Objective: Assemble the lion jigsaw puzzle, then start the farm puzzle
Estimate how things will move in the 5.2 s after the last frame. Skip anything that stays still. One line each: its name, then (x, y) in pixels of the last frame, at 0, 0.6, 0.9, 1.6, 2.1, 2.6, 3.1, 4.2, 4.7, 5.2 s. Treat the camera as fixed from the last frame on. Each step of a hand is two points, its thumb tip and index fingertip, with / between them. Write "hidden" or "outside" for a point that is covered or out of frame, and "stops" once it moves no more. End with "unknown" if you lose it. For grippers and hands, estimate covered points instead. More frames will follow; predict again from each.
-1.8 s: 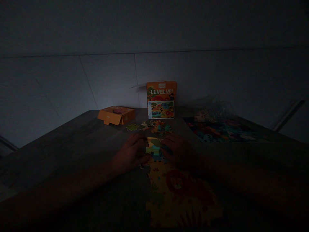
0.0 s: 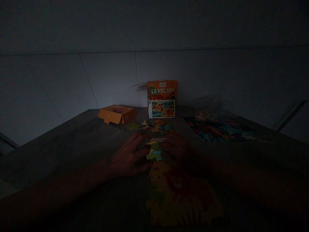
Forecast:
green and turquoise jigsaw piece: (154, 151) (154, 153) (154, 152) (154, 152) (154, 151) (154, 150) (153, 149) (153, 150) (140, 136) (147, 141)
left hand: (151, 161)/(152, 154) (150, 163)/(150, 156) (151, 162)/(150, 155) (151, 164)/(147, 155) (151, 162)/(149, 151) (151, 160)/(149, 152) (149, 157)/(148, 149) (149, 157)/(148, 150) (138, 142)/(138, 138) (143, 148)/(143, 144)
right hand: (163, 151)/(162, 152) (163, 152)/(162, 153) (162, 153)/(163, 152) (163, 152)/(162, 152) (164, 150)/(162, 150) (164, 150)/(162, 149) (163, 149)/(162, 148) (162, 150)/(163, 149) (164, 146)/(160, 142) (164, 146)/(161, 143)

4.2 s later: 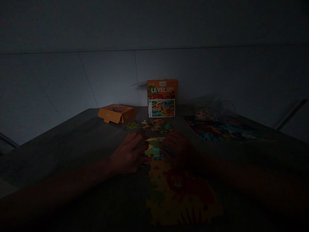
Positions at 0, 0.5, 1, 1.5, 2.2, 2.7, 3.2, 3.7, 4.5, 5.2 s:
green and turquoise jigsaw piece: (153, 149) (140, 136) (147, 140) (148, 163) (149, 156) (152, 158) (151, 155) (146, 158) (145, 158) (145, 171)
left hand: (149, 156)/(147, 149) (138, 141)/(138, 138) (143, 147)/(143, 143) (145, 172)/(143, 164) (146, 165)/(142, 158) (142, 156)/(149, 153) (144, 153)/(147, 153) (146, 152)/(148, 150) (145, 154)/(147, 150) (147, 154)/(149, 158)
right hand: (162, 149)/(163, 148) (164, 145)/(160, 141) (164, 145)/(161, 142) (161, 154)/(159, 154) (162, 154)/(159, 154) (162, 150)/(155, 143) (163, 155)/(153, 149) (162, 163)/(154, 161) (163, 165)/(154, 162) (165, 175)/(156, 172)

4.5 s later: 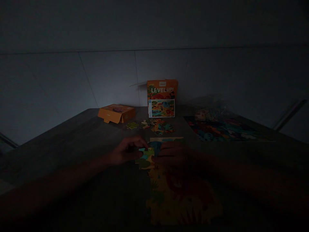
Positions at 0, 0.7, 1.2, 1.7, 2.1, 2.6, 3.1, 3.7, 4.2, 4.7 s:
green and turquoise jigsaw piece: (145, 158) (145, 172) (144, 175) (141, 183) (140, 193) (139, 201) hidden hidden hidden hidden
left hand: (145, 155)/(147, 151) (147, 154)/(149, 158) (140, 200)/(146, 164) (129, 202)/(147, 172) (123, 221)/(145, 188) outside/(141, 196) outside/(153, 201) outside/(157, 222) (140, 231)/(155, 221) outside/(153, 223)
right hand: (163, 165)/(154, 162) (165, 176)/(156, 172) (165, 176)/(155, 177) (164, 170)/(150, 167) (164, 166)/(151, 164) (164, 167)/(151, 164) (163, 168)/(153, 164) (163, 167)/(150, 164) stops

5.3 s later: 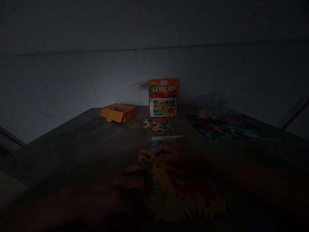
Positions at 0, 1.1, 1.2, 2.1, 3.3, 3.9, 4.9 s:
yellow and teal jigsaw piece: (134, 124) (134, 124) (134, 124) (134, 124) (137, 123) (154, 134) (158, 145)
left hand: (138, 225)/(153, 220) (127, 214)/(113, 212) (126, 215)/(114, 211) (132, 226)/(152, 205) (140, 128)/(136, 120) (160, 134)/(163, 135) (159, 143)/(156, 143)
right hand: (165, 165)/(152, 162) (165, 165)/(153, 162) (165, 165)/(153, 163) (165, 165)/(153, 162) (165, 163)/(155, 161) (165, 141)/(165, 142) (162, 145)/(168, 145)

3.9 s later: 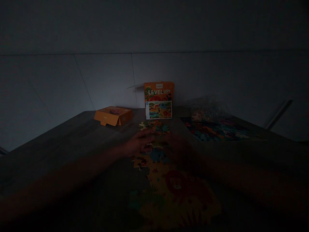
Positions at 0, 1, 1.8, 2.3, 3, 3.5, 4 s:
yellow and teal jigsaw piece: (151, 138) (155, 149) (143, 142) (141, 146) (143, 157) (142, 160) (131, 136)
left hand: (156, 138)/(159, 139) (155, 147)/(153, 147) (146, 137)/(142, 137) (145, 136)/(140, 140) (139, 166)/(141, 160) (136, 166)/(142, 157) (126, 135)/(128, 139)
right hand: (162, 145)/(161, 146) (159, 149)/(165, 149) (161, 150)/(169, 156) stops

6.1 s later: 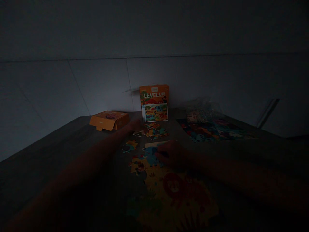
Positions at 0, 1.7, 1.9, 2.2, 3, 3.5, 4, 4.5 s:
cream-edged green and blue jigsaw piece: hidden (151, 152) (151, 151) (153, 151) (151, 149) (148, 153) (138, 149) (139, 150)
right hand: (158, 155)/(166, 158) (156, 153)/(163, 158) (156, 153)/(163, 157) (156, 153)/(161, 157) (156, 153)/(160, 156) (154, 158)/(158, 160) (156, 157)/(157, 159) (157, 157)/(159, 160)

